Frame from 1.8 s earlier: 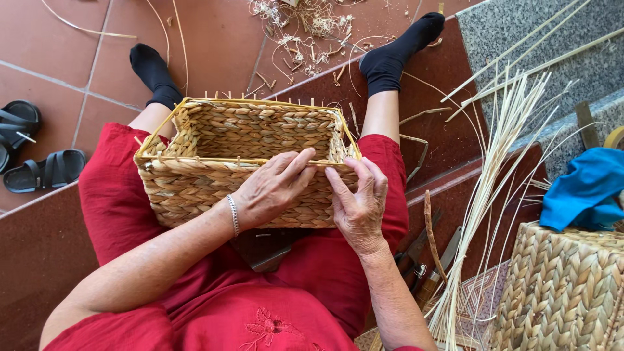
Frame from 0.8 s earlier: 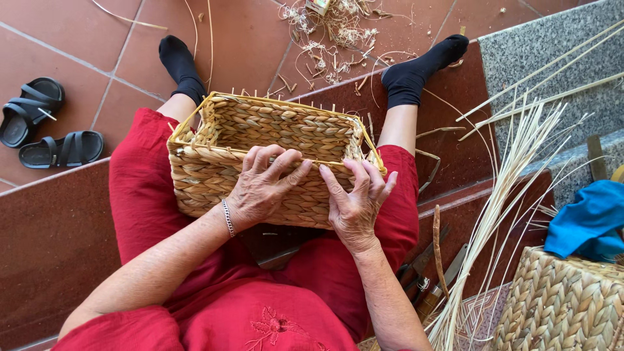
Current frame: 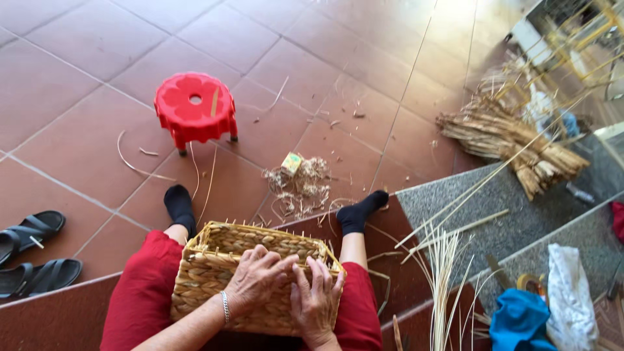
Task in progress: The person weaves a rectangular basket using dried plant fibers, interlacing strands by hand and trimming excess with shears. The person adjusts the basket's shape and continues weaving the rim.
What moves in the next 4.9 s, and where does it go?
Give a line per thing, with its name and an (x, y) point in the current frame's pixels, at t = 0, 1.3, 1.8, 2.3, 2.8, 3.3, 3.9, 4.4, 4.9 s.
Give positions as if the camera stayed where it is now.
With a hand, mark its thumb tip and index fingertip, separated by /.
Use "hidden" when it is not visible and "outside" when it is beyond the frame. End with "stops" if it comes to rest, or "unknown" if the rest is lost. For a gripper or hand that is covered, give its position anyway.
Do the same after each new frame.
rectangular woven basket with yellow wire rim: (256, 278) (260, 269) (254, 271) (250, 271) (250, 272) (248, 266) (250, 257) (250, 254) (248, 251)
left hand: (284, 278)/(298, 256) (252, 255)/(256, 248) (236, 261)/(258, 237) (253, 244)/(252, 241) (236, 240)/(237, 230) (234, 238)/(228, 236) (217, 253)/(228, 236) (197, 231)/(194, 224) (192, 249)/(211, 232)
right hand: (294, 285)/(297, 265) (272, 269)/(269, 250) (267, 264)/(264, 248) (255, 268)/(251, 245) (253, 267)/(247, 244) (237, 260)/(233, 237) (243, 259)/(230, 240) (239, 257)/(229, 240) (229, 256)/(219, 236)

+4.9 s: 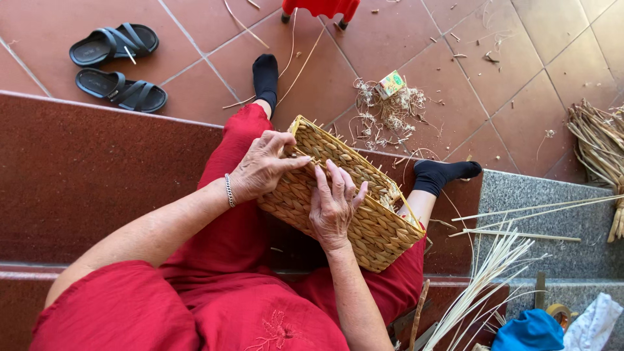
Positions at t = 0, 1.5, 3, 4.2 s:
rectangular woven basket with yellow wire rim: (339, 193) (335, 189) (336, 212) (349, 250)
left hand: (287, 165)/(313, 159) (319, 152)/(319, 157) (340, 153)/(346, 123) (342, 270)/(364, 260)
right hand: (316, 186)/(317, 164) (327, 174)/(330, 173) (338, 163)/(337, 173) (397, 290)/(411, 284)

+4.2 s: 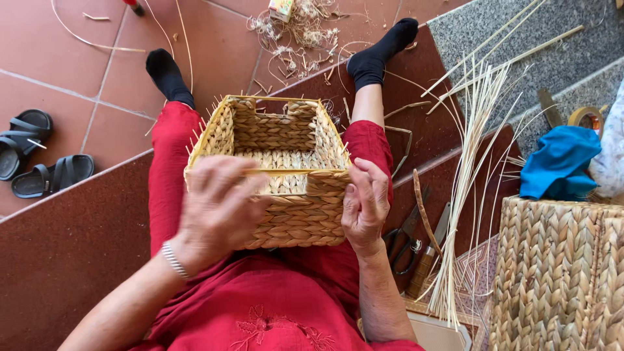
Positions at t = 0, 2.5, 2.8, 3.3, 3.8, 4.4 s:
rectangular woven basket with yellow wire rim: (271, 174) (258, 151) (265, 163) (267, 158) (252, 151) (237, 151)
left hand: (263, 197)/(261, 173) (240, 125)/(244, 101) (220, 159)/(215, 139) (223, 171)/(217, 148) (209, 156)/(213, 131) (195, 168)/(194, 140)
right hand: (348, 182)/(351, 168) (343, 140)/(322, 122) (347, 162)/(334, 150) (306, 192)/(293, 179) (263, 175)/(245, 158) (233, 166)/(204, 148)

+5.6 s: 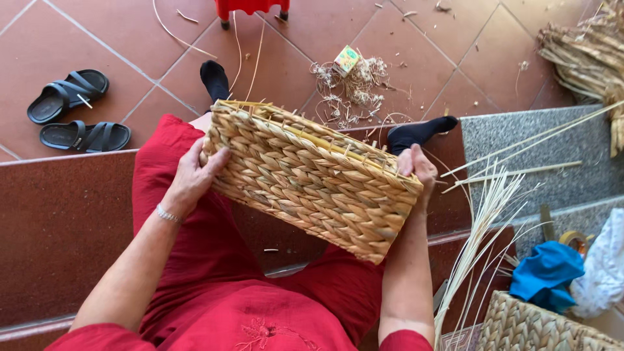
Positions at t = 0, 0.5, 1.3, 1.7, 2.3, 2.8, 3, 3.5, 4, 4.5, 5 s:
left hand: (229, 148)/(226, 134) (240, 178)/(240, 171) (342, 195)/(354, 184) (367, 190)/(382, 179) (339, 200)/(360, 181) (342, 191)/(352, 179) (327, 186)/(341, 170) (318, 185)/(340, 170) (327, 185)/(339, 171) (302, 174)/(323, 154) (287, 172)/(305, 156)
right hand: (422, 137)/(407, 164) (419, 160)/(402, 153) (388, 190)/(394, 183) (384, 195)/(385, 187) (381, 199)/(377, 188) (380, 198)/(376, 183) (380, 198)/(377, 184) (353, 193)/(349, 175) (349, 192)/(344, 176) (344, 188)/(347, 175) (318, 181)/(313, 163)

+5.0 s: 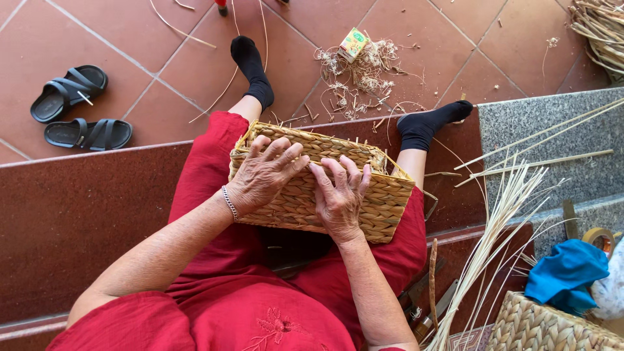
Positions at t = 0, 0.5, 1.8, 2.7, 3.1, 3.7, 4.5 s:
rectangular woven basket with yellow wire rim: (320, 182) (320, 179) (320, 178) (314, 179) (314, 180) (303, 207) (322, 187)
large black-handled shears: (417, 291) (417, 291) (417, 291) (417, 291) (417, 291) (417, 291) (420, 324)
left hand: (287, 173)/(305, 157) (265, 166)/(267, 143) (273, 179)/(277, 158) (267, 152)/(271, 148) (267, 154)/(268, 151) (229, 172)/(228, 162) (244, 148)/(237, 146)
right hand: (319, 182)/(313, 164) (316, 178)/(311, 163) (304, 174)/(296, 157) (306, 179)/(299, 157) (376, 208)/(376, 199) (405, 334)/(407, 333) (416, 336)/(415, 314)

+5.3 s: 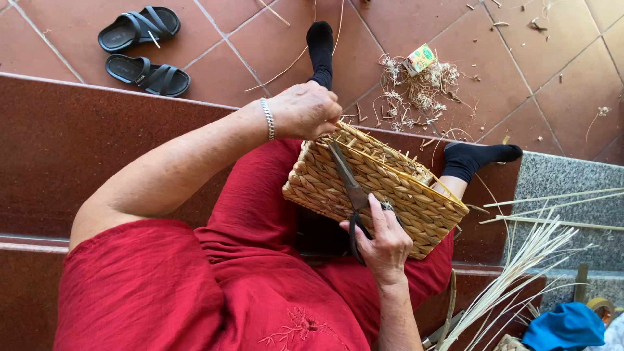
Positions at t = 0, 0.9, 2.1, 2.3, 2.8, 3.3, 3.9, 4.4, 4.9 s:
rectangular woven basket with yellow wire rim: (373, 190) (372, 187) (367, 185) (366, 177) (371, 188) (374, 196) (371, 197) (376, 198) (372, 189)
large black-handled shears: (357, 197) (358, 204) (353, 175) (371, 181) (443, 266) (433, 330) (433, 298) (421, 241) (419, 210)
left hand: (327, 137)/(324, 127) (328, 139)/(337, 130) (332, 133)/(338, 133) (319, 92)/(324, 89) (333, 142)/(330, 138) (329, 152)/(330, 150) (375, 167)/(370, 166) (372, 145)/(370, 142) (335, 161)/(332, 151)
right hand: (344, 223)/(374, 195) (345, 232)/(374, 204) (350, 198)/(367, 163) (364, 206)/(386, 174) (425, 270)/(446, 261) (419, 322)/(432, 325) (411, 295)/(435, 285) (396, 267)/(428, 236) (399, 237)/(426, 207)

